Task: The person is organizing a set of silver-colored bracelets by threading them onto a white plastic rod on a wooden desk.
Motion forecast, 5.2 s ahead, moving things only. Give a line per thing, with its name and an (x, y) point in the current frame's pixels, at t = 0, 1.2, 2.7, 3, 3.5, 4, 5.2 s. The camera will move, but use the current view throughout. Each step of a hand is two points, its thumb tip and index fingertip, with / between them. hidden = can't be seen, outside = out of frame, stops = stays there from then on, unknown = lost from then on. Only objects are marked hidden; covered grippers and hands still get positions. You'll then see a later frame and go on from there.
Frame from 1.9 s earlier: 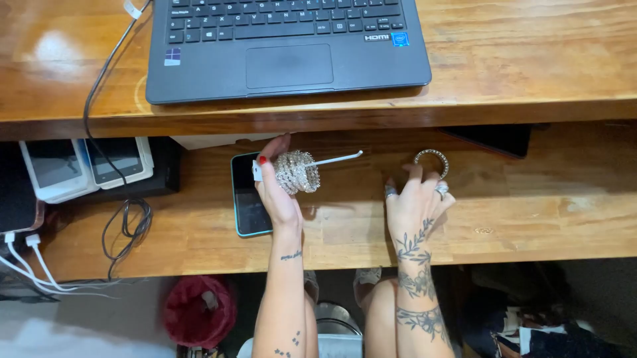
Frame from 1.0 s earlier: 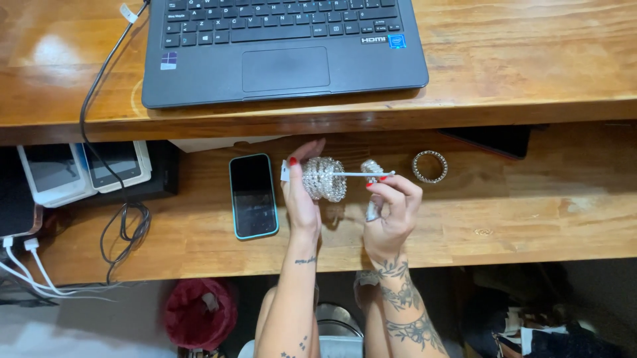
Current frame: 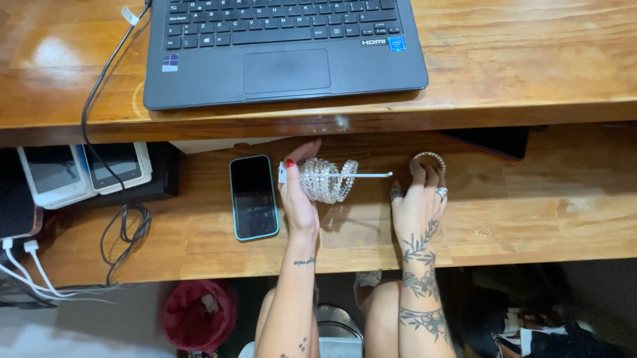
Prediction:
white plastic hook rod: (338, 175) (336, 172) (342, 174) (339, 173) (331, 171) (333, 174) (319, 168)
silver rhinestone bracelet: (428, 168) (346, 174) (412, 160) stops
silver rhinestone bracelet: (345, 180) hidden (345, 180) (359, 178) (419, 176) (421, 191) (421, 191)
silver rhinestone bracelet: hidden hidden hidden hidden (327, 178) (333, 182) (398, 164)
left hand: (291, 161)/(311, 146) (291, 162)/(309, 145) (296, 162)/(316, 154) (295, 163)/(316, 153) (284, 164)/(302, 153) (283, 164)/(307, 156) (268, 162)/(291, 157)
right hand: (394, 178)/(415, 155) (350, 182)/(386, 147) (338, 196)/(376, 146) (333, 195)/(371, 149) (398, 180)/(430, 164) (338, 200)/(359, 156) (385, 183)/(382, 176)

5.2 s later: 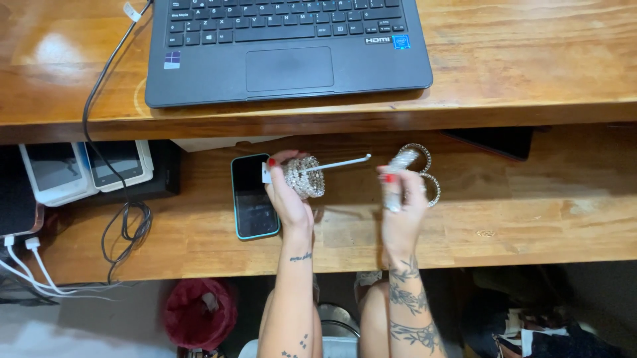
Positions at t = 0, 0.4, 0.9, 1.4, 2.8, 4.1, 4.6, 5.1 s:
white plastic hook rod: (320, 167) (318, 167) (323, 168) (321, 165) (331, 174) (327, 171) (272, 163) (276, 171)
silver rhinestone bracelet: (400, 163) (364, 159) stops
silver rhinestone bracelet: (314, 177) (315, 178) (317, 179) (418, 181) (379, 190) stops
silver rhinestone bracelet: hidden hidden hidden (309, 177) (392, 172) (338, 143) stops
silver rhinestone bracelet: hidden hidden hidden hidden (308, 185) (312, 180) (343, 170) (335, 191)
left hand: (270, 161)/(292, 155) (268, 161)/(293, 156) (276, 162)/(298, 156) (272, 161)/(293, 155) (289, 161)/(306, 156) (283, 163)/(302, 155) (231, 175)/(248, 163) (235, 175)/(254, 164)
right hand: (386, 182)/(384, 175) (352, 181)/(358, 169) (321, 204)/(320, 188) (387, 191)/(401, 193) (373, 192)/(381, 187) (321, 203)/(317, 192) (336, 194)/(340, 182) (324, 203)/(336, 190)

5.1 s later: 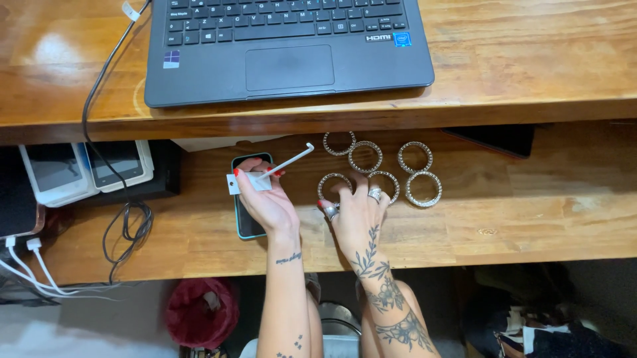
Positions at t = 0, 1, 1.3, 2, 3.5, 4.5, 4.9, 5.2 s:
white plastic hook rod: (276, 169) (305, 167) (304, 167) (326, 174) (307, 172) (321, 172) (317, 171) (315, 171)
silver rhinestone bracelet: (415, 157) (415, 157) (415, 157) (415, 157) (311, 182) hidden hidden hidden
silver rhinestone bracelet: (423, 189) (423, 189) (423, 189) (423, 189) (423, 189) (423, 189) (410, 193) (409, 164)
silver rhinestone bracelet: (365, 157) (365, 157) (365, 157) (365, 157) (365, 157) (319, 178) stops
silver rhinestone bracelet: (381, 188) (381, 188) (377, 189) (333, 185) hidden hidden hidden hidden
silver rhinestone bracelet: (335, 189) (292, 179) (290, 179) (301, 180) hidden hidden hidden hidden
left hand: (235, 174)/(254, 163) (260, 165)/(282, 151) (260, 166)/(281, 152) (278, 161)/(299, 157) (266, 164)/(288, 153) (271, 163)/(293, 157) (267, 164)/(288, 156) (266, 164)/(287, 157)
right hand: (324, 201)/(337, 188) (355, 185)/(357, 176) (355, 191)/(360, 171) (364, 193)/(380, 182) (384, 183)/(387, 169) (368, 188)/(370, 176) (391, 190)/(409, 162) (402, 177)/(426, 169)

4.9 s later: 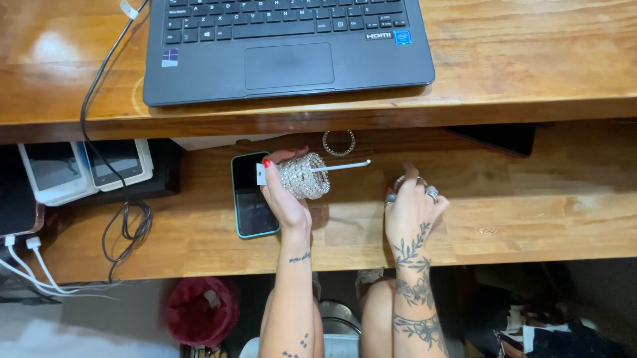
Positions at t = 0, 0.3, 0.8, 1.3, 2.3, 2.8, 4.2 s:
white plastic hook rod: (317, 169) (316, 169) (302, 171) (288, 172) (330, 182) (325, 173) (319, 173)
silver rhinestone bracelet: (411, 191) (409, 162) (306, 182) (289, 185) (312, 184) (324, 183) (412, 175)
silver rhinestone bracelet: (339, 142) (339, 142) (339, 142) (348, 157) (338, 186) (396, 174) (382, 154)
left hand: (267, 162)/(289, 154) (266, 162)/(287, 156) (249, 167)/(271, 157) (234, 171)/(257, 162) (272, 166)/(298, 162) (272, 162)/(295, 156) (270, 162)/(292, 158)
right hand: (391, 188)/(409, 161) (403, 175)/(427, 167) (373, 178)/(377, 162) (348, 166)/(347, 150) (321, 195)/(339, 154) (376, 173)/(401, 153) (391, 166)/(421, 151)

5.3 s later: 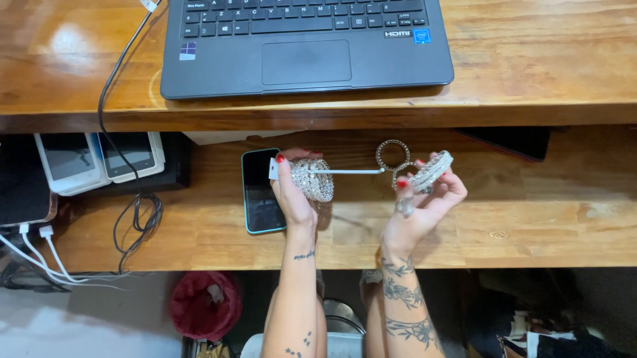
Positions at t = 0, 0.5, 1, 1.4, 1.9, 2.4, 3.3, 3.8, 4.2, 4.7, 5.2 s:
white plastic hook rod: (328, 171) (327, 171) (335, 175) (325, 168) (317, 167) (326, 172) (313, 167) (348, 184) (350, 183) (343, 177) (345, 179)
silver rhinestone bracelet: hidden hidden (341, 178) (389, 166) (406, 185) (386, 178) stops
silver rhinestone bracelet: (431, 172) (351, 147) stops
silver rhinestone bracelet: hidden hidden hidden hidden hidden (321, 181) (371, 175) (351, 187) stops
silver rhinestone bracelet: hidden hidden hidden hidden hidden hidden (296, 178) (326, 184) (376, 177) (459, 175) (437, 188)
left hand: (280, 158)/(302, 154) (279, 158)/(301, 154) (287, 158)/(308, 156) (281, 157)/(301, 155) (271, 158)/(292, 153) (282, 159)/(302, 156) (266, 157)/(288, 154) (311, 156)/(331, 152) (315, 154)/(335, 148) (302, 153)/(321, 150) (306, 154)/(323, 151)
right hand: (401, 174)/(433, 168) (352, 173)/(387, 144) (331, 196)/(353, 154) (373, 171)/(413, 149) (407, 174)/(429, 157) (338, 193)/(353, 155) (358, 179)/(388, 153) (318, 208)/(334, 159) (370, 195)/(397, 153) (454, 169)/(473, 161) (419, 193)/(436, 162)

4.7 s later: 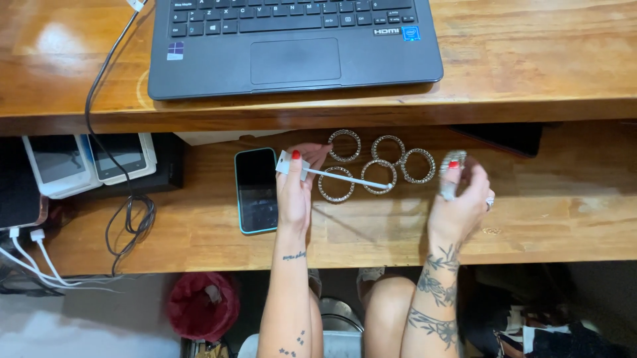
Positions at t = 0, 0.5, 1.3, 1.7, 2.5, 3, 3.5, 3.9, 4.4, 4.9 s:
white plastic hook rod: (337, 176) (340, 178) (333, 172) (326, 169) (321, 166) (343, 175) (323, 169) (310, 164) (335, 176) (322, 168)
silver rhinestone bracelet: (378, 176) (378, 176) (378, 176) (379, 181) (388, 179) (378, 178) (312, 179) (301, 177) hidden hidden
silver rhinestone bracelet: (335, 184) (335, 184) (335, 184) (335, 184) (335, 184) (335, 184) (348, 213) (407, 199) (338, 181) (320, 171)
silver rhinestone bracelet: (453, 172) (432, 186) (315, 173) (305, 175) (301, 176) (318, 178) (297, 176) (286, 175) hidden hidden
left hand: (296, 153)/(315, 149) (300, 154)/(317, 150) (290, 154)/(310, 147) (280, 157)/(299, 149) (277, 156)/(295, 149) (301, 157)/(323, 155) (275, 158)/(296, 152) (261, 158)/(284, 152) (288, 156)/(310, 153) (275, 158)/(293, 153)
right hand: (448, 166)/(467, 158) (414, 190)/(431, 160) (367, 177)/(380, 146) (374, 198)/(366, 167) (407, 178)/(408, 163) (397, 172)/(399, 160) (346, 199)/(349, 187) (400, 183)/(402, 178) (421, 168)/(401, 159) (399, 176)/(406, 167)

